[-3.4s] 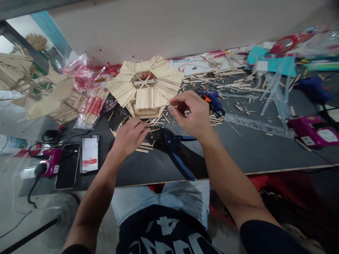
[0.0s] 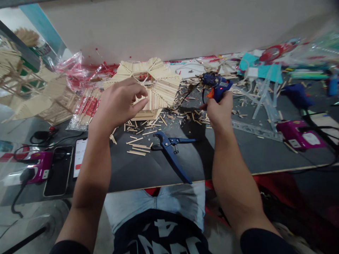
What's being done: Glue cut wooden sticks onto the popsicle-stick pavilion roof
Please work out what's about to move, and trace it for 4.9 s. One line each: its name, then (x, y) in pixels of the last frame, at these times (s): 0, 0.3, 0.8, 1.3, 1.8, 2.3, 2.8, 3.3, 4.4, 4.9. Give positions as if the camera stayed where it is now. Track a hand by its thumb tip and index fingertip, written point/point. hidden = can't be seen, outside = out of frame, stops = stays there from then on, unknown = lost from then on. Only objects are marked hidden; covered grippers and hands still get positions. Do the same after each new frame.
blue hot glue gun with orange trigger: (218, 85) (230, 80) (204, 89) (204, 89) (205, 89) (205, 89) (205, 89) (215, 84) (219, 83) (220, 83)
short cut wooden stick: hidden hidden hidden hidden hidden hidden (166, 103) (173, 104) (169, 105) (168, 105)
left hand: (144, 100)/(144, 100) (147, 103)/(147, 102) (154, 105)/(154, 105) (154, 105)/(154, 104) (155, 106)/(154, 105) (156, 105)/(155, 102) (163, 106)/(163, 104) (173, 106)/(170, 105) (166, 108)/(164, 107) (167, 110)/(166, 107)
right hand: (205, 101)/(211, 95) (205, 93)/(218, 90) (190, 103)/(196, 94) (190, 103)/(196, 94) (190, 103)/(196, 93) (191, 102)/(197, 94) (183, 105)/(197, 95) (193, 97)/(205, 91) (196, 96)/(209, 87) (196, 95)/(208, 89)

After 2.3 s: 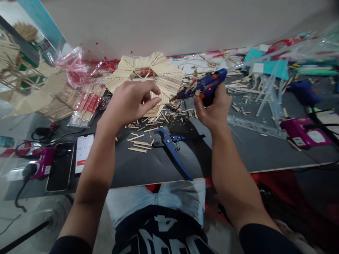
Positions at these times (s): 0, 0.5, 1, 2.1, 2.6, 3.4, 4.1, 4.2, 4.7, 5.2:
blue hot glue gun with orange trigger: (209, 84) (208, 84) (219, 79) (224, 78) stops
short cut wooden stick: hidden (168, 99) (176, 99) (171, 100) (171, 101) (172, 101) (171, 102) hidden hidden hidden
left hand: (158, 100)/(157, 98) (166, 101)/(165, 99) (176, 102)/(172, 101) (169, 104)/(167, 103) (169, 106)/(168, 102) (169, 104)/(168, 104) (167, 106)/(169, 102) (166, 108)/(169, 100) (152, 102)/(150, 104) (146, 112)/(142, 114)
right hand: (193, 98)/(200, 89) (186, 101)/(200, 91) (195, 92)/(208, 86) (199, 91)/(213, 82) (199, 90)/(212, 84) (198, 92)/(212, 86) (197, 92)/(210, 86) (198, 91)/(210, 85) (197, 90)/(210, 85) (201, 89)/(212, 91)

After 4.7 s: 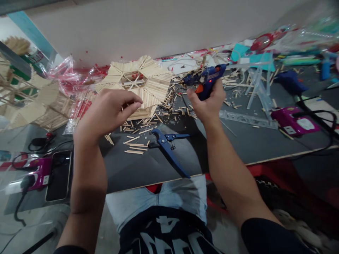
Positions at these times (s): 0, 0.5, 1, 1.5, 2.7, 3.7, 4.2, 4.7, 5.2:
blue hot glue gun with orange trigger: (209, 77) (209, 77) (203, 84) (204, 85) (204, 84) (201, 92) (197, 93) (195, 95) (193, 96)
left hand: (140, 106)/(140, 107) (135, 116)/(132, 119) (118, 116)/(121, 122) unknown
right hand: (186, 90)/(198, 84) (191, 89)/(201, 89) (190, 93)/(199, 94) (190, 93)/(199, 95) (189, 94)/(197, 95) (192, 102)/(199, 103) unknown

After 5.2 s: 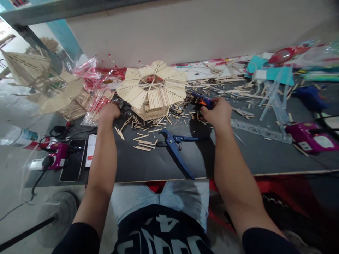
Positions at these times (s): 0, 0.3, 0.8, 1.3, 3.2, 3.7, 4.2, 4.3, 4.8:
blue hot glue gun with orange trigger: (206, 102) (209, 101) (207, 102) (219, 93) (206, 103) (204, 104) stops
long thin wooden stick: hidden hidden hidden hidden hidden hidden (200, 75) (208, 66) (210, 81)
left hand: (115, 115)/(116, 108) (117, 110)/(115, 102) (118, 104)/(112, 101) (119, 104)/(113, 103) (117, 106)/(117, 104) (122, 107)/(119, 100) (128, 104)/(124, 93) (127, 105)/(124, 94) (122, 115)/(119, 108)
right hand: (203, 109)/(210, 102) (206, 109)/(212, 100) (201, 109)/(207, 103) (220, 106)/(227, 95) (204, 106)/(207, 102) (211, 78)/(210, 77) (204, 77)/(204, 76) (210, 70)/(209, 68) (218, 79)/(222, 76)

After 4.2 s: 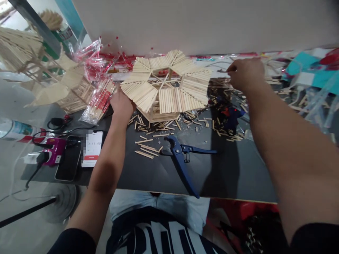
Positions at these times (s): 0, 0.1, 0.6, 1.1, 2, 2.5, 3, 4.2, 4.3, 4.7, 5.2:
long thin wooden stick: (223, 71) (238, 61) (241, 84) (242, 99) (239, 99) (235, 102) (231, 103) (180, 133) (179, 133) (177, 135) (174, 136)
left hand: (133, 100)/(129, 86) (132, 101)/(129, 87) (124, 113)/(122, 104) (108, 176)/(103, 188) (105, 153)/(104, 162) unknown
right hand: (229, 74)/(228, 74) (239, 66)/(237, 63) (254, 82)/(260, 79) (245, 103)/(245, 101) (237, 104)/(240, 101) (233, 106)/(235, 102) (234, 104)/(235, 104) (179, 133)/(182, 134) (179, 133)/(182, 134) (175, 138)/(176, 137) (172, 137)/(171, 137)

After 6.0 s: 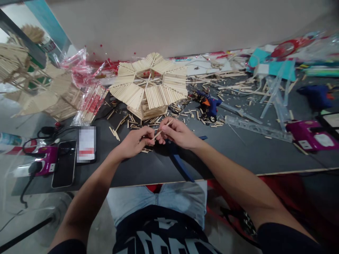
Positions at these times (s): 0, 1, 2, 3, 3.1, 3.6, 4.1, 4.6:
long thin wooden stick: (162, 130) (164, 125) (165, 125) stops
left hand: (149, 140)/(152, 141) (155, 138)/(159, 137) (155, 137)/(155, 137) (150, 137)/(154, 141) (151, 137)/(154, 141) (151, 136)/(155, 139) (155, 136)/(157, 137) (157, 138)/(157, 137)

